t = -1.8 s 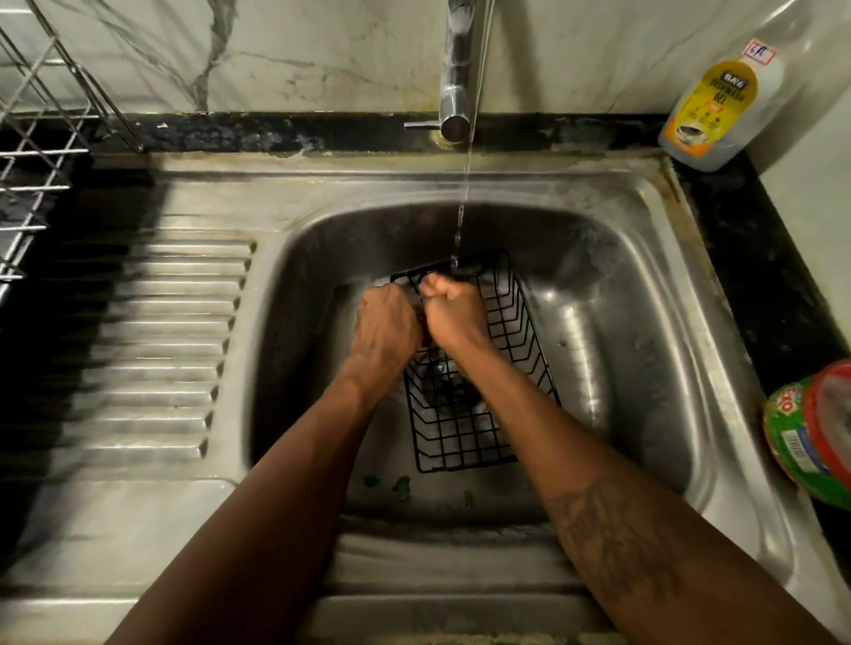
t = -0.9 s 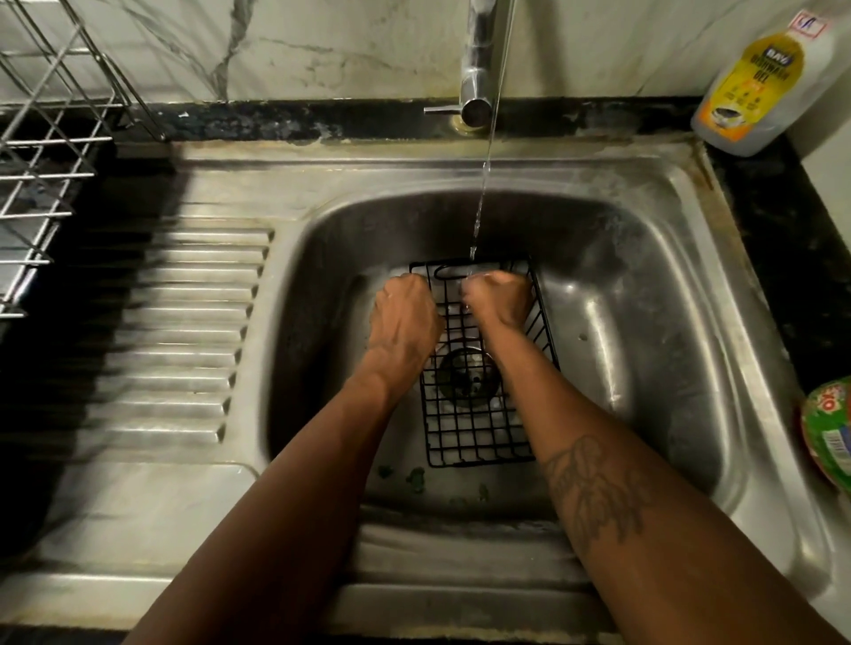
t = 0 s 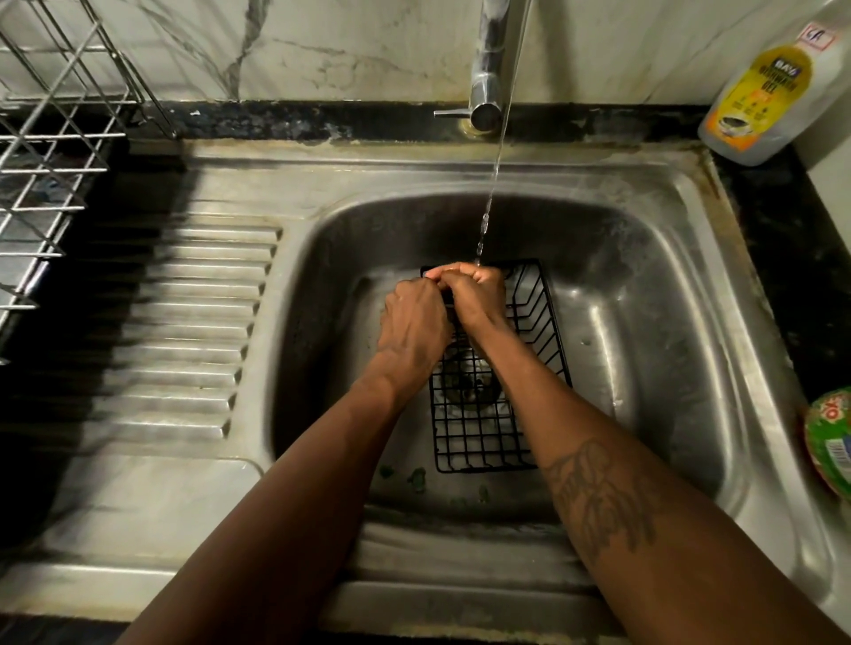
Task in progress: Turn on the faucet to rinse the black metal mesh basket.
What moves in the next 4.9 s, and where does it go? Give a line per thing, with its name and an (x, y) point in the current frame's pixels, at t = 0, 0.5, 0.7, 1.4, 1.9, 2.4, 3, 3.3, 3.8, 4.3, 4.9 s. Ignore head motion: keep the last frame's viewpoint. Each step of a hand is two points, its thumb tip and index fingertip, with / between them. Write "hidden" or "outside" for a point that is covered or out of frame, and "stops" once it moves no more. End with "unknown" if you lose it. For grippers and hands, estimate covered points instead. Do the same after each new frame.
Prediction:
black metal wire basket: (495, 366) (491, 366) (486, 368) (516, 314) (524, 331) (515, 342) (453, 332) (513, 349) (517, 350) (481, 334) (495, 331)
left hand: (430, 297)/(437, 312) (423, 311)/(425, 320) (427, 295)/(412, 293) (429, 299)/(423, 309) (422, 297)/(424, 314) (415, 296)/(419, 303) (374, 297)/(374, 301) (409, 295)/(412, 306) (423, 298)/(424, 307) (407, 298)/(407, 303) (407, 287)/(412, 307)
right hand: (440, 285)/(429, 280) (466, 296)/(460, 288) (453, 296)/(448, 291) (468, 268)/(466, 271) (431, 275)/(421, 268) (431, 281)/(420, 279) (484, 276)/(475, 269) (429, 284)/(420, 286) (435, 287)/(422, 287) (481, 275)/(469, 274) (457, 277)/(447, 269)

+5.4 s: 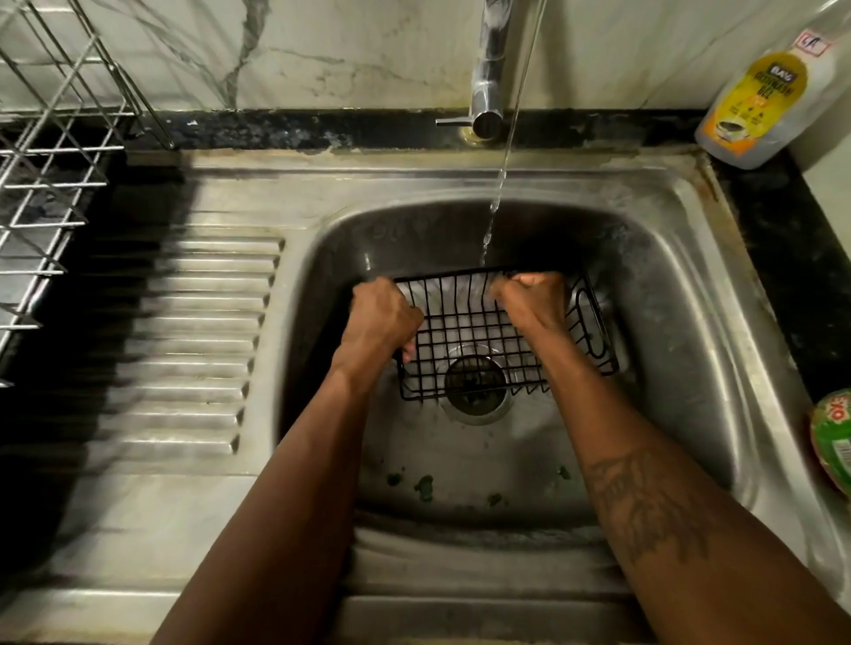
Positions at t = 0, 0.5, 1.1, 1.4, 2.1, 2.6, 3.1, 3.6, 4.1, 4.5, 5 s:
black metal wire basket: (500, 334) (495, 331) (503, 330) (510, 332) (503, 332) (495, 334) (477, 359) (499, 366) (494, 378) stops
left hand: (411, 309)/(412, 322) (416, 307)/(423, 322) (418, 310)/(418, 320) (410, 304)/(415, 322) (412, 311)/(410, 329) (391, 311)/(388, 314) (454, 291)/(433, 298) (457, 304)/(437, 320) (431, 301)/(431, 311) (444, 298)/(447, 313) (429, 301)/(434, 316)
right hand: (498, 289)/(500, 299) (498, 295)/(501, 302) (499, 295)/(499, 298) (416, 322)/(400, 310) (432, 306)/(422, 297) (492, 300)/(488, 303) (457, 308)/(462, 316) (478, 264)/(478, 249) (480, 276)/(464, 270) (450, 286)/(431, 282) (469, 280)/(441, 267)

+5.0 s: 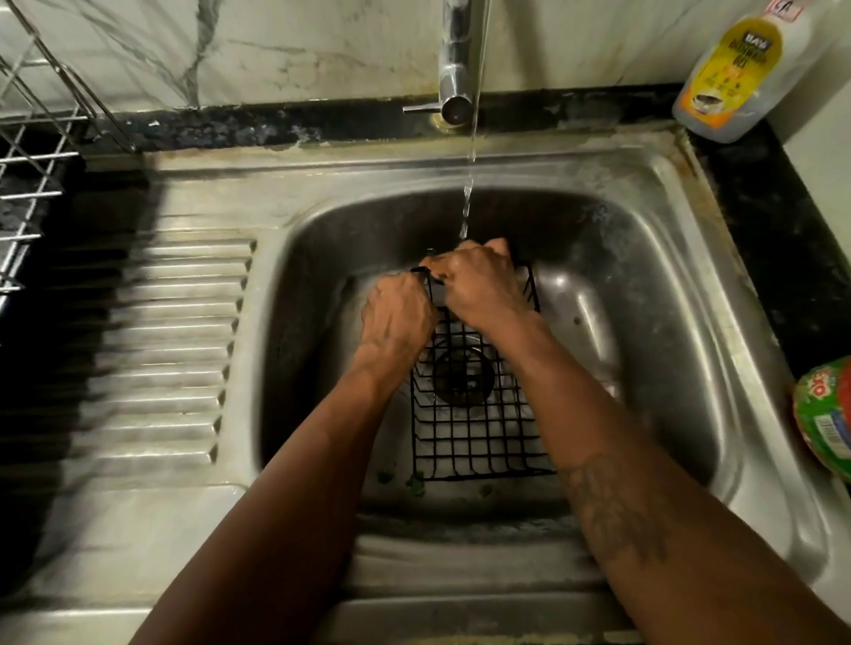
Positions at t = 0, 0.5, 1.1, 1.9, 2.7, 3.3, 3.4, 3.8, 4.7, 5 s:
black metal wire basket: (480, 371) (488, 372) (475, 363) (487, 359) (486, 354) (492, 361) (489, 360) (487, 361) (504, 346) (496, 316)
left hand: (410, 295)/(416, 310) (420, 292)/(424, 308) (401, 291)/(407, 308) (412, 290)/(410, 300) (403, 288)/(408, 306) (417, 292)/(416, 306) (416, 294)/(414, 308) (411, 293)/(414, 309) (416, 268)/(403, 290) (405, 291)/(403, 304)
right hand: (450, 270)/(422, 259) (445, 274)/(427, 267) (508, 276)/(482, 243) (433, 311)/(433, 276) (437, 303)/(426, 281) (436, 304)/(433, 303) (424, 305)/(420, 309) (420, 311)/(419, 320) (437, 330)/(424, 306) (453, 259)/(449, 250)

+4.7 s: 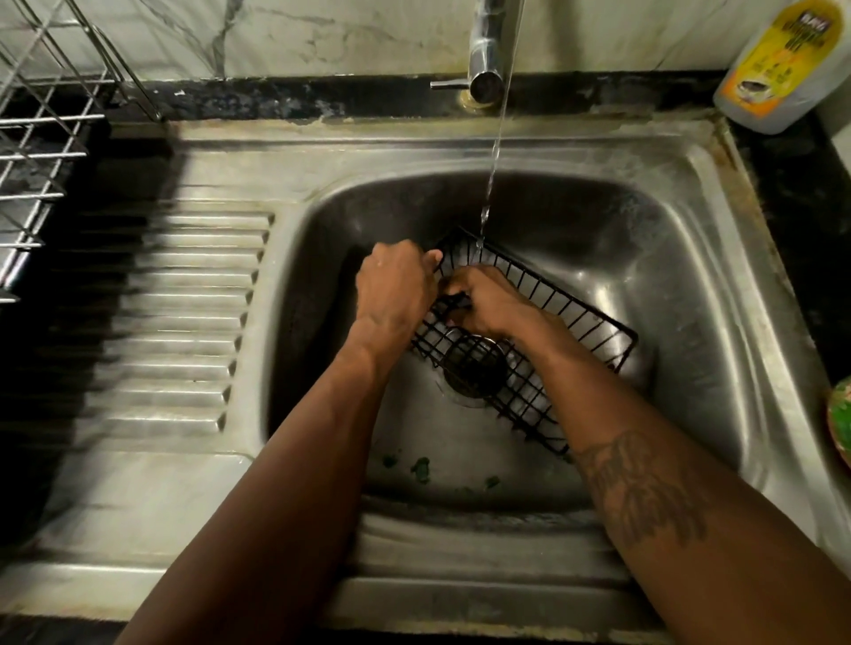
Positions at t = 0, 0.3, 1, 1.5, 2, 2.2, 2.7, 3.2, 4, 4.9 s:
black metal wire basket: (519, 338) (513, 306) (504, 328) (474, 321) (473, 322) (477, 318) (489, 326) (498, 334) (520, 314) (523, 314)
left hand: (434, 252)/(420, 274) (421, 275)/(419, 288) (408, 284)/(413, 294) (369, 289)/(376, 293) (369, 287)/(375, 296) (372, 287)/(377, 293) (382, 277)/(391, 292) (402, 280)/(404, 290) (417, 274)/(415, 291) (419, 287)/(420, 296)
right hand: (451, 318)/(439, 293) (472, 245)/(468, 236) (478, 264)/(468, 259) (550, 258)/(532, 249) (530, 257)/(510, 249) (541, 257)/(517, 243) (524, 260)/(505, 250) (489, 267)/(469, 259) (431, 255)/(433, 258) (432, 293)/(418, 285)

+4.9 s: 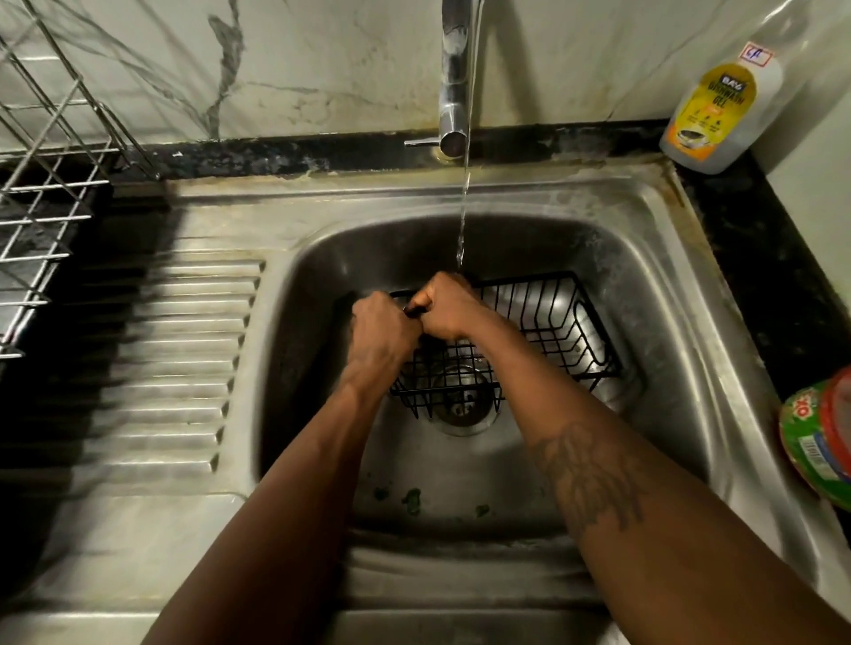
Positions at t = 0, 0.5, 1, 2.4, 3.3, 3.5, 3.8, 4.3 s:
black metal wire basket: (503, 344) (483, 348) (477, 344) (502, 326) (470, 342) (453, 347) (440, 345) (436, 354)
left hand: (404, 323)/(404, 332) (379, 328)/(377, 335) (382, 326)/(376, 328) (395, 287)/(397, 304) (375, 319)/(372, 317) (388, 314)/(366, 302) (406, 291)/(393, 298) (400, 309)/(412, 304)
right hand: (417, 327)/(403, 320) (431, 331)/(426, 331) (422, 316)/(431, 323) (433, 334)/(421, 329) (472, 310)/(465, 313) (449, 324)/(446, 326) (434, 329)/(425, 335) (443, 336)/(438, 343)

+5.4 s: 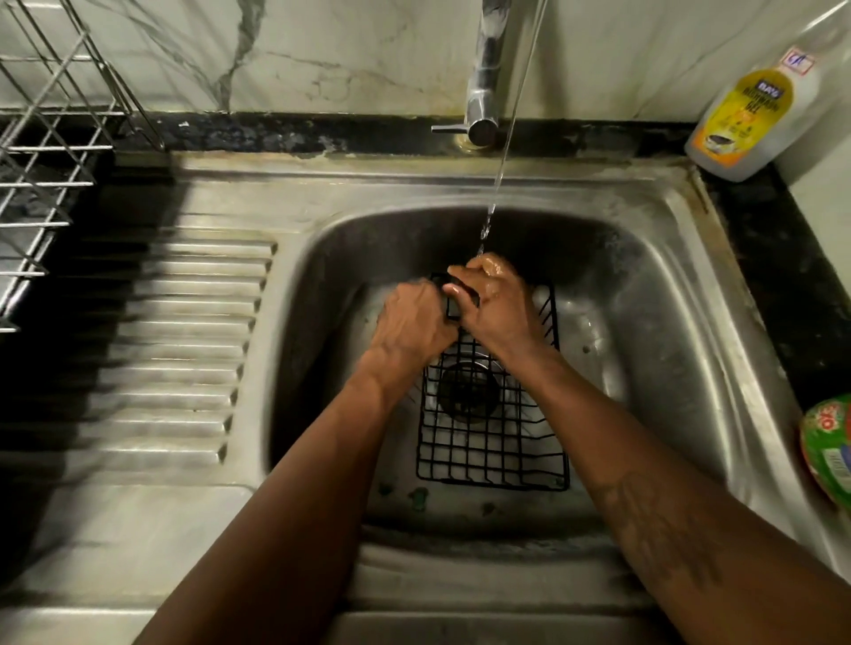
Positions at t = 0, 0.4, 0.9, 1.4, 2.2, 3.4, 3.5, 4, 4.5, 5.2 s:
black metal wire basket: (492, 383) (489, 370) (488, 375) (485, 372) (492, 314) (470, 295) (492, 294) (493, 296) (503, 296) (514, 302)
left hand: (447, 315)/(437, 316) (426, 319)/(425, 323) (424, 324)/(425, 325) (414, 318)/(402, 329) (439, 354)/(441, 360) (403, 212)/(405, 267) (406, 210)/(408, 262) (411, 201)/(418, 251) (408, 199)/(421, 246) (384, 202)/(409, 258)
right hand: (454, 281)/(451, 274) (522, 274)/(521, 272) (504, 291)/(489, 274) (457, 310)/(462, 275) (448, 375)/(452, 388) (511, 221)/(527, 266) (451, 229)/(467, 273) (457, 226)/(481, 283) (434, 228)/(451, 272) (423, 238)/(440, 272)

